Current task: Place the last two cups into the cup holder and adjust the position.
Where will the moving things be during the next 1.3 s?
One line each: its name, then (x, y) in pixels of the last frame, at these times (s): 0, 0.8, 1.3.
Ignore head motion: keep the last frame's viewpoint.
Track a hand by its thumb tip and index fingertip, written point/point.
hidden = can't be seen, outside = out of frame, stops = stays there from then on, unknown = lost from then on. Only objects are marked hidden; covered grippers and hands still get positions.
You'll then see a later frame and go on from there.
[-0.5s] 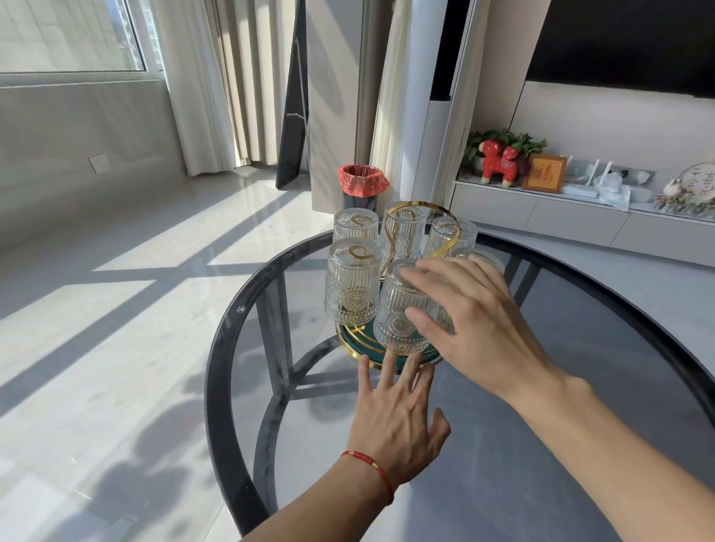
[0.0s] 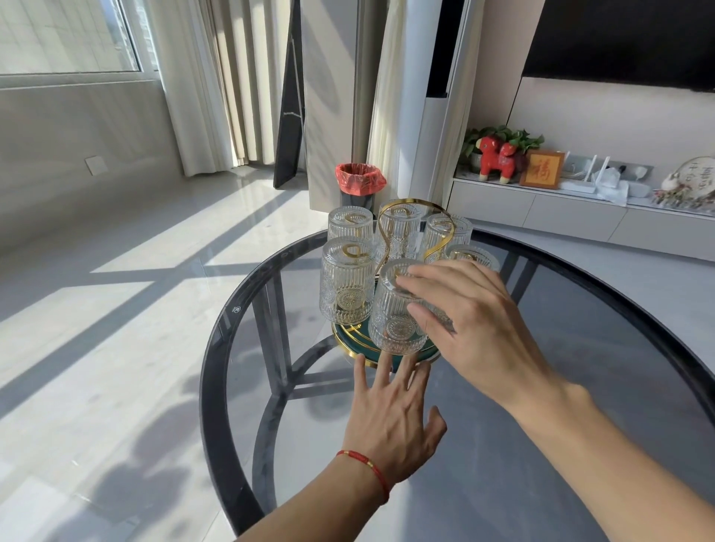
left hand: (436, 406)/(424, 364) (435, 405)/(424, 362) (422, 423)/(427, 405)
right hand: (416, 304)/(405, 276) (416, 308)/(407, 281) (495, 344)/(474, 311)

